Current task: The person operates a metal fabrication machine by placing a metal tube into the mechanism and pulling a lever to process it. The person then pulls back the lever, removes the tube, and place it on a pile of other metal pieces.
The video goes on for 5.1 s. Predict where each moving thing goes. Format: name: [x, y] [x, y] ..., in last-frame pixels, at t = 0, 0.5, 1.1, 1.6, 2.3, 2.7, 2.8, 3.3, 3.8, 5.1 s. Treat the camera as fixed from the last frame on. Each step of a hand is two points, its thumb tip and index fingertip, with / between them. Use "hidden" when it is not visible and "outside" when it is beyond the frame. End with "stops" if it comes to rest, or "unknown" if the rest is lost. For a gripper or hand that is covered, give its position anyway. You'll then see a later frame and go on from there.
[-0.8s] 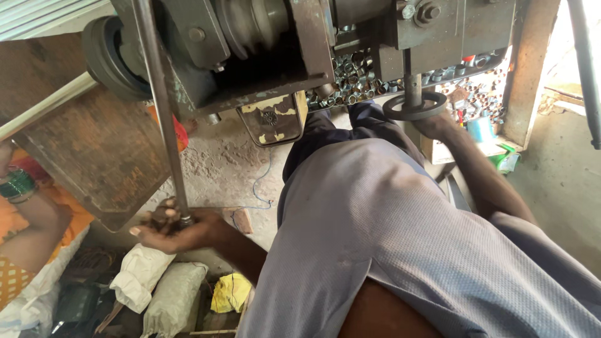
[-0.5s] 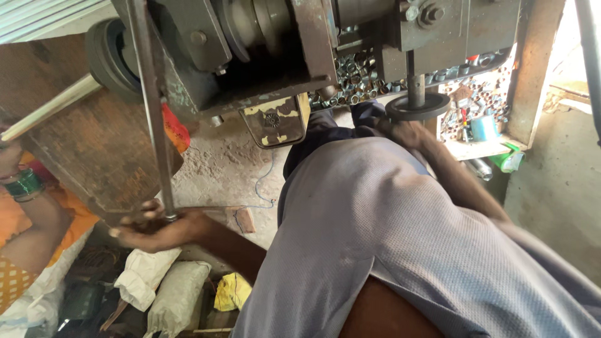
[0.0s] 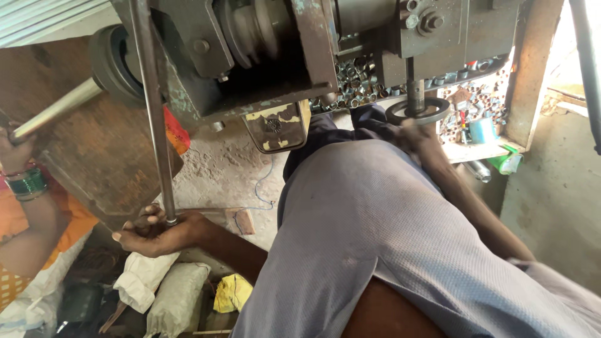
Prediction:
long steel lever: [156, 115] [159, 117] [158, 115] [161, 114] [173, 119] [185, 111] [183, 102] [184, 106] [157, 128] [163, 110]
black machine handwheel: [417, 111] [419, 112] [417, 110] [417, 108] [415, 108] [429, 106] [433, 104] [428, 97] [417, 95] [417, 108]
left hand: [115, 239]/[130, 225] [120, 239]/[133, 224] [122, 239]/[133, 222] [145, 227]/[133, 227] [156, 232]/[156, 220] [146, 225]/[156, 221] [131, 229]/[156, 218] [137, 232]/[155, 215] [130, 255]/[148, 239] [138, 233]/[147, 218]
right hand: [409, 127]/[403, 129] [473, 96]/[434, 106] [395, 114]/[396, 121] [391, 128]/[392, 121] [395, 113]/[390, 116] [394, 117]/[394, 115] [394, 120]/[393, 117] [406, 111]/[404, 105] [472, 74]/[433, 83] [405, 118]/[397, 113]

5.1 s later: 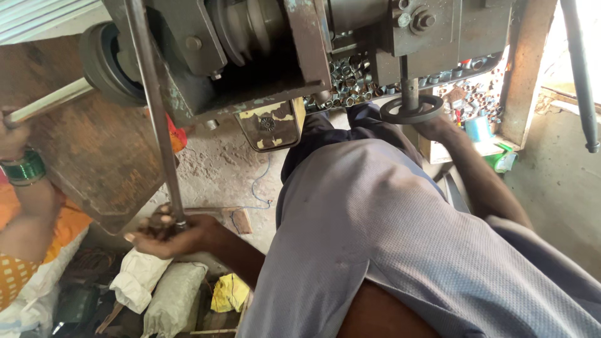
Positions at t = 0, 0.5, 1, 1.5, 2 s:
left hand: [133, 237]/[142, 221] [110, 239]/[125, 223] stops
right hand: [400, 119]/[392, 114] [424, 123]/[418, 121] [465, 101]/[428, 105] [467, 96]/[427, 108] [421, 120]/[414, 120]

